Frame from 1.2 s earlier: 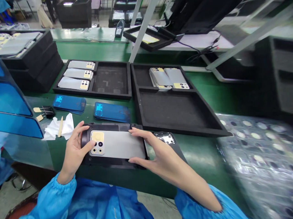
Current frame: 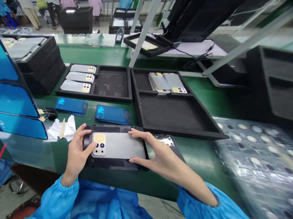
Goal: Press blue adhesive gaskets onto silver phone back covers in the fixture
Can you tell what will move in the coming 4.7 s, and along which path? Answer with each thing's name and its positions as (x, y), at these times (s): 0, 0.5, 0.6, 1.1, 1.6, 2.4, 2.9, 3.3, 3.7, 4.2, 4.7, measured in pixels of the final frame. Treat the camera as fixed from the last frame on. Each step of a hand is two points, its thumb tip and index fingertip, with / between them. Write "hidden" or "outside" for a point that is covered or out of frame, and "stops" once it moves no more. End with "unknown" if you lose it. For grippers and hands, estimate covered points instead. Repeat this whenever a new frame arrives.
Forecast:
silver phone back cover: (118, 146) (118, 146) (119, 145) (115, 144) (116, 144) (118, 143) (118, 143) (115, 144) (116, 144) (112, 169) (112, 204)
blue adhesive gasket film: hidden hidden hidden hidden hidden hidden hidden hidden hidden (111, 168) (113, 205)
left hand: (96, 142)/(90, 133) (96, 141)/(92, 136) (96, 141)/(91, 136) (97, 139)/(90, 137) (96, 140)/(89, 140) (97, 139)/(89, 139) (97, 140)/(89, 138) (97, 140)/(88, 138) (96, 139)/(89, 135) (95, 188)/(72, 158) (99, 188)/(113, 167)
right hand: (132, 155)/(130, 137) (131, 155)/(127, 137) (129, 156)/(126, 142) (122, 163)/(119, 142) (131, 144)/(134, 134) (127, 175)/(132, 149) (93, 166)/(106, 141) (111, 146)/(113, 133) (128, 138)/(126, 133) (140, 191)/(146, 197) (136, 217)/(129, 195)

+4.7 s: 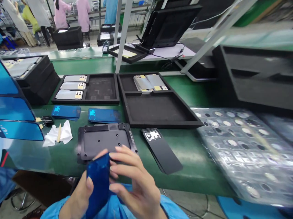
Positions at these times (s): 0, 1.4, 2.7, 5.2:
silver phone back cover: (98, 184) (73, 161) (73, 153) hidden
blue adhesive gasket film: (98, 184) (73, 161) (73, 153) hidden
blue adhesive gasket film: (19, 130) (19, 130) (19, 130) (32, 146)
clear sheet of blue gaskets: (14, 109) (14, 109) (14, 109) (18, 99)
left hand: (88, 174)/(103, 160) (55, 137)/(78, 134) (51, 138)/(75, 129) (15, 174)/(7, 179)
right hand: (110, 186)/(108, 173) (94, 184)/(98, 199) (75, 186)/(74, 202) (50, 182)/(39, 175)

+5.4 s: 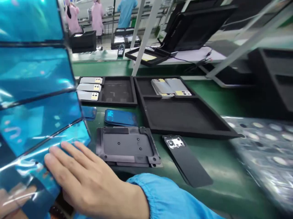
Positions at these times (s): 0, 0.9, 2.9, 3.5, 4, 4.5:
silver phone back cover: (187, 161) (187, 161) (123, 185) (106, 183) (145, 174) (130, 147)
blue adhesive gasket film: (53, 155) (141, 136) (130, 140) (130, 140) (130, 140) hidden
clear sheet of blue gaskets: (37, 94) (63, 108) stops
right hand: (58, 179)/(48, 159) (144, 144)/(170, 126) outside/(152, 180) (120, 204)/(110, 173) (159, 200)/(147, 168) (144, 153)/(141, 135)

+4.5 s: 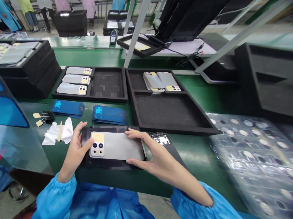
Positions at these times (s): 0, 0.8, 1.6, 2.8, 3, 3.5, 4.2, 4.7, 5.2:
left hand: (93, 137)/(84, 123) (93, 138)/(70, 122) (95, 140)/(83, 123) (95, 142)/(87, 130) stops
right hand: (129, 156)/(127, 137) (127, 155)/(124, 139) (126, 155)/(122, 136) (132, 160)/(132, 144) (130, 149)/(132, 137) (126, 155)/(126, 139) (117, 162)/(117, 145) (106, 165)/(107, 149) (103, 172)/(103, 152)

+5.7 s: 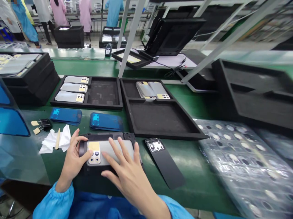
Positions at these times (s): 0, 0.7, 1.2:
right hand: (100, 170)/(101, 153) (99, 175)/(101, 156) (110, 150)/(110, 143)

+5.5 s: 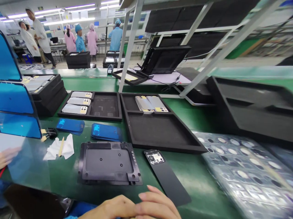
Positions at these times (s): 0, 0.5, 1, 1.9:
silver phone back cover: hidden hidden (85, 186) (84, 176)
blue adhesive gasket film: hidden hidden (85, 185) (84, 176)

